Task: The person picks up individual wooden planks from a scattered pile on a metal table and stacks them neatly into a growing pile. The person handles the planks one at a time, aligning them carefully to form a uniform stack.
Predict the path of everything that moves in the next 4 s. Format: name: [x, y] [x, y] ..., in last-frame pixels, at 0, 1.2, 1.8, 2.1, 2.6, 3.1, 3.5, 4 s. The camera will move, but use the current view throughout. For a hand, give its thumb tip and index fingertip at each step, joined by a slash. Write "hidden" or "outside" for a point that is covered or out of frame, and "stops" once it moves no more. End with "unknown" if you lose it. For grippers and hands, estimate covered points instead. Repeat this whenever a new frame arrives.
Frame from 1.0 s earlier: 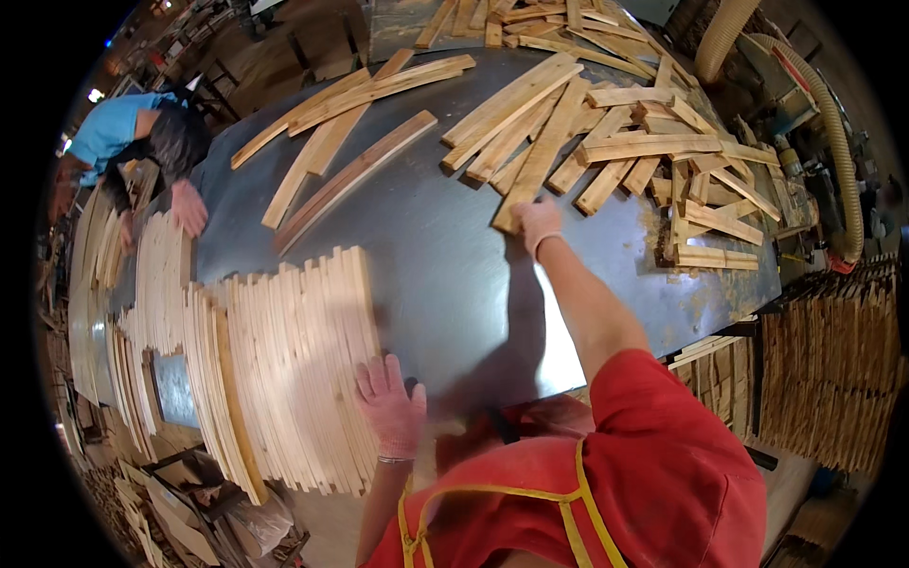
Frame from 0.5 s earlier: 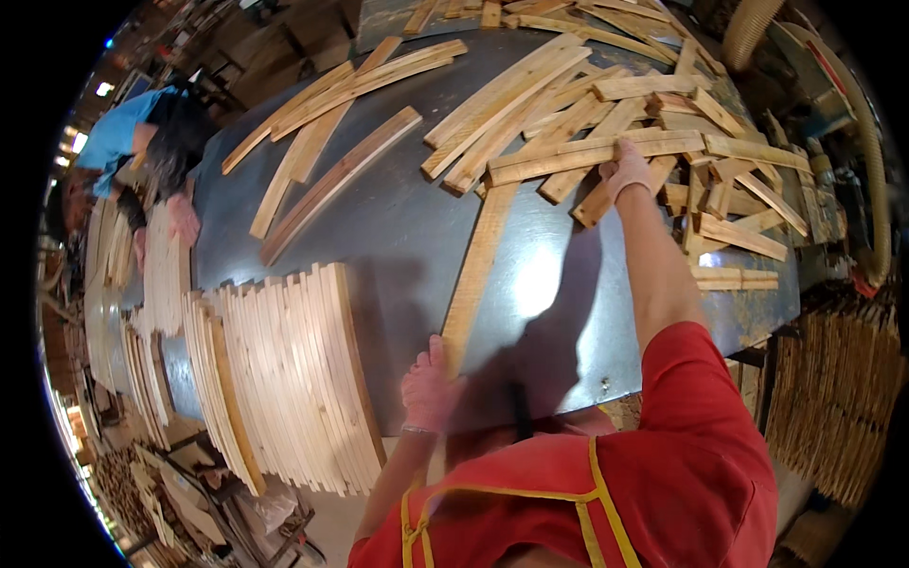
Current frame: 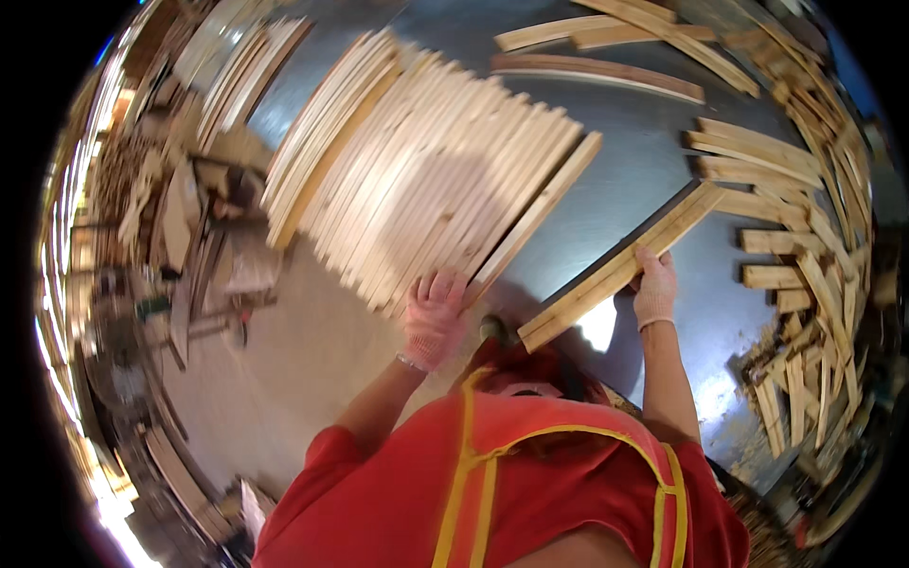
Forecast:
bundle of wooden planks: hidden [556, 220] [602, 184] [511, 213] [486, 218] [488, 215] [472, 189] [405, 120]
wide row of aligned planks: [412, 177] [412, 177] [412, 177] [412, 177] [381, 157] [359, 155] [354, 148] [317, 100]
left hand: [460, 308]/[459, 276] [531, 202]/[495, 189] [509, 168]/[482, 93] [430, 223]/[448, 199] [320, 182]/[297, 142] [394, 277]/[361, 226] [423, 235]/[403, 191] [355, 186]/[340, 148]
right hand: [641, 245]/[644, 241] [591, 205]/[604, 196] [663, 219]/[700, 184] [549, 279]/[568, 249] [512, 253]/[541, 234] [508, 246]/[546, 226] [527, 224]/[538, 215] [421, 156]/[429, 161]

